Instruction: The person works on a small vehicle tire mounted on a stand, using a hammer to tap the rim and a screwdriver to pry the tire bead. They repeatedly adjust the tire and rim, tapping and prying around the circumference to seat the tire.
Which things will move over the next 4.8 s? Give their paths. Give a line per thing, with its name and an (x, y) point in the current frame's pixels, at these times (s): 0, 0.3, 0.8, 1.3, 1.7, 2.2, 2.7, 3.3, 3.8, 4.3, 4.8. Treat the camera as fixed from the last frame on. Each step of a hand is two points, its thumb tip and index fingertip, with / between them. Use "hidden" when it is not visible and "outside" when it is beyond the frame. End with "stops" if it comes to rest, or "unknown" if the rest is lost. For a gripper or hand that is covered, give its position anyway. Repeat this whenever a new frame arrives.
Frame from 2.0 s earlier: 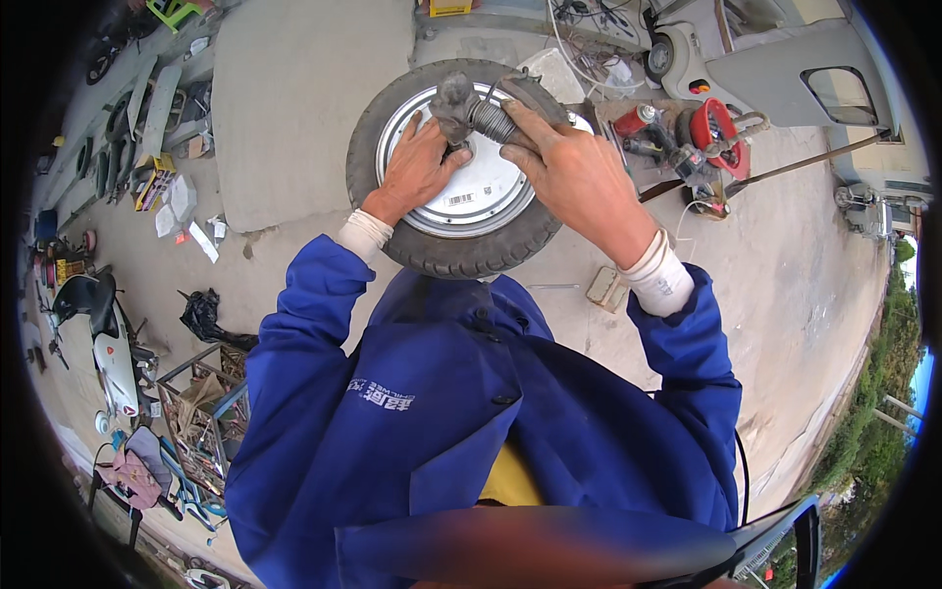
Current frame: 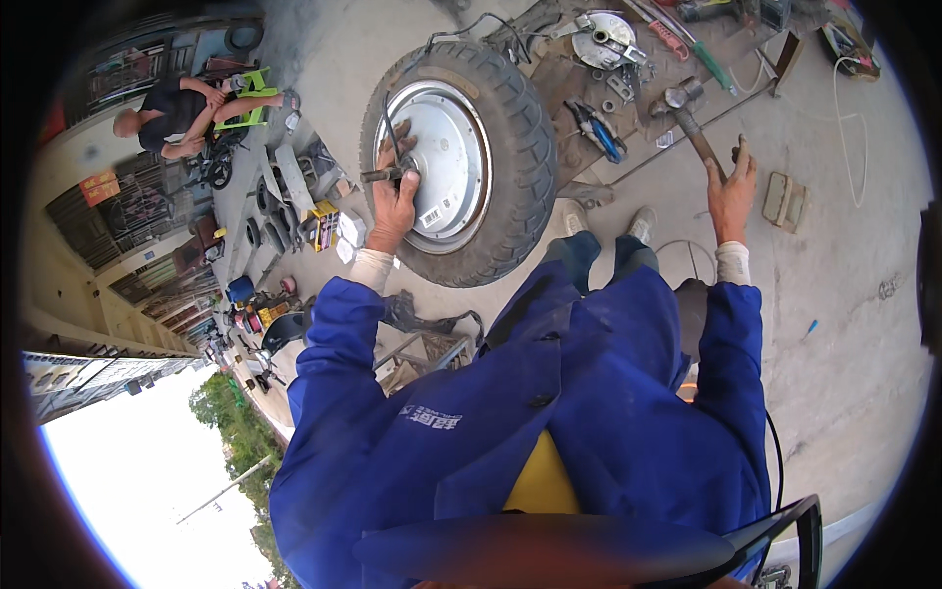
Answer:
hammer with wire-wrapped wooden handle: (698, 140) (701, 158) (701, 158) (701, 158) (701, 158) (701, 158) (701, 158) (703, 143) (705, 132) (729, 138) (255, 133)
left hand: (416, 171)/(411, 138) (417, 175)/(411, 144) (426, 168)/(420, 138) (442, 164)/(438, 130) (449, 164)/(444, 128) (447, 166)/(435, 123) (427, 149)/(403, 127) (458, 169)/(434, 132) (450, 172)/(428, 138) (454, 167)/(430, 135) (456, 161)/(434, 129)
right hand: (708, 159)/(739, 135) (662, 200)/(700, 172) (501, 197)/(568, 120) (525, 182)/(582, 114) (527, 179)/(586, 112) (533, 176)/(590, 113) (505, 183)/(507, 140) (528, 172)/(537, 126) (697, 167)/(728, 132) (732, 153)/(742, 154) (379, 5)/outside

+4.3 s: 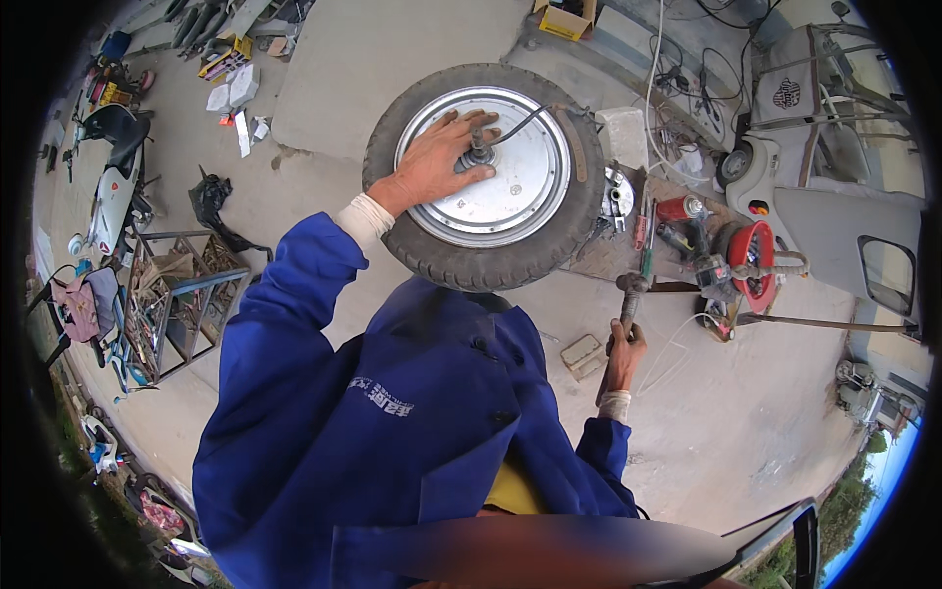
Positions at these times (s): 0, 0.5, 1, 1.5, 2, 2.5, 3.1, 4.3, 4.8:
hammer with wire-wrapped wooden handle: (627, 314) (752, 267) (618, 84) (550, 83) (520, 128) (517, 131) (510, 125) (560, 211) (560, 213)
right hand: (616, 319)/(618, 323) (759, 274)/(757, 242) (621, 109)/(646, 106) (552, 120)/(577, 80) (539, 165)/(550, 110) (530, 167)/(543, 110) (533, 165)/(540, 109) (562, 240)/(584, 198) (561, 238)/(582, 199)

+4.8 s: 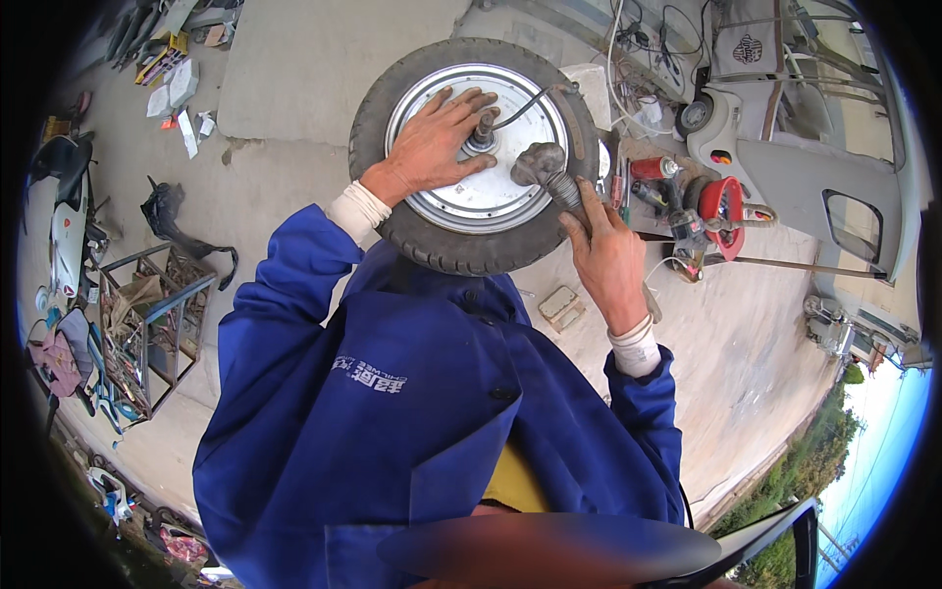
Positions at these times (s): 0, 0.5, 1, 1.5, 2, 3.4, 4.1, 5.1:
hammer with wire-wrapped wooden handle: (568, 197) (545, 182) (544, 185) (578, 205) (621, 268) hidden hidden (595, 271)
left hand: (485, 158)/(495, 112) (471, 160)/(483, 110) (473, 159)/(481, 113) (468, 156)/(483, 111) (464, 158)/(476, 111) (451, 156)/(444, 101) (452, 159)/(453, 106) (472, 156)/(476, 110)
right hand: (564, 217)/(582, 179) (539, 202)/(560, 163) (537, 201)/(559, 159) (565, 224)/(591, 194) (602, 274)/(623, 271) (581, 188)/(594, 182) (578, 191)/(585, 191) (538, 204)/(546, 195)

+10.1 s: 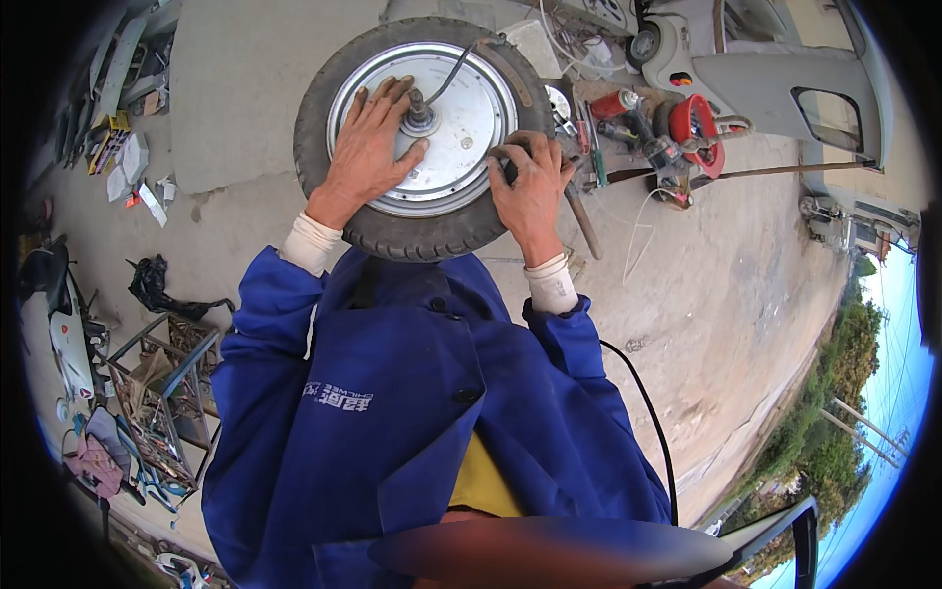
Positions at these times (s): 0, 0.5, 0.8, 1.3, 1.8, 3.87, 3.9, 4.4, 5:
left hand: (418, 142)/(412, 90) (418, 142)/(409, 92) (420, 142)/(409, 92) (420, 141)/(407, 92) (409, 141)/(404, 89) (394, 149)/(394, 96) (393, 151)/(393, 97) (396, 157)/(380, 102) (402, 158)/(381, 104)
right hand: (490, 164)/(499, 153) (489, 163)/(501, 151) (490, 165)/(498, 153) (486, 165)/(499, 153) (483, 162)/(492, 152) (655, 108)/(656, 119) (649, 105)/(651, 116) (614, 97)/(617, 106) (617, 112)/(618, 111)

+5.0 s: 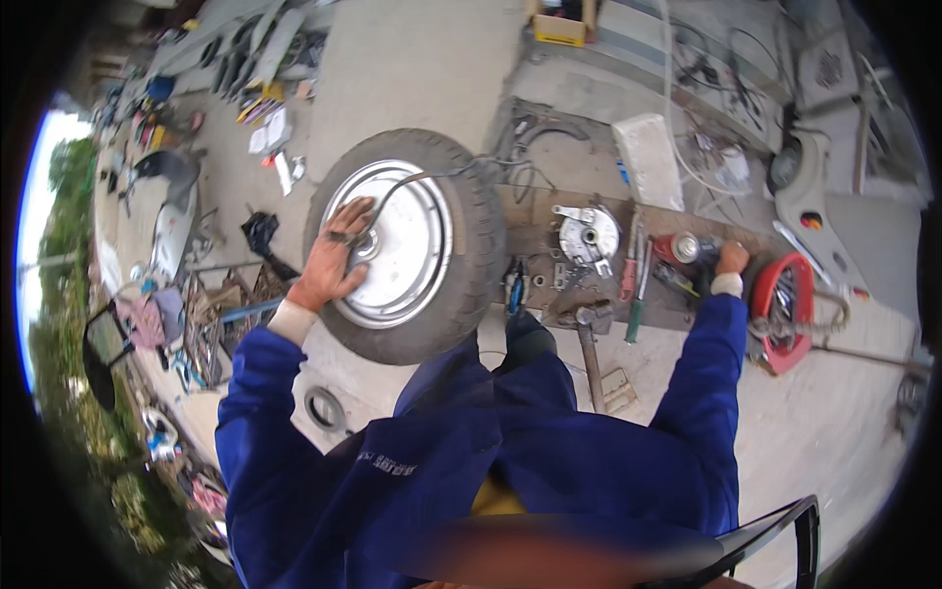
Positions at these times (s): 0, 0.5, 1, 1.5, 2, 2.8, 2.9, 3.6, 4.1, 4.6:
left hand: (373, 261)/(378, 206) (360, 258)/(360, 204) (359, 260)/(357, 207) (359, 259)/(359, 207) (359, 258)/(359, 205) (359, 262)/(359, 210) (360, 260)/(361, 206) (371, 256)/(376, 204) (383, 254)/(390, 203) (383, 253)/(390, 202)
right hand: (729, 251)/(730, 251) (735, 240)/(730, 250) (734, 238)/(732, 249) (734, 238)/(737, 248) (738, 238)/(738, 252) (740, 240)/(744, 247) (747, 242)/(751, 250) (605, 296)/(615, 290) (615, 287)/(626, 283) (615, 287)/(628, 285)

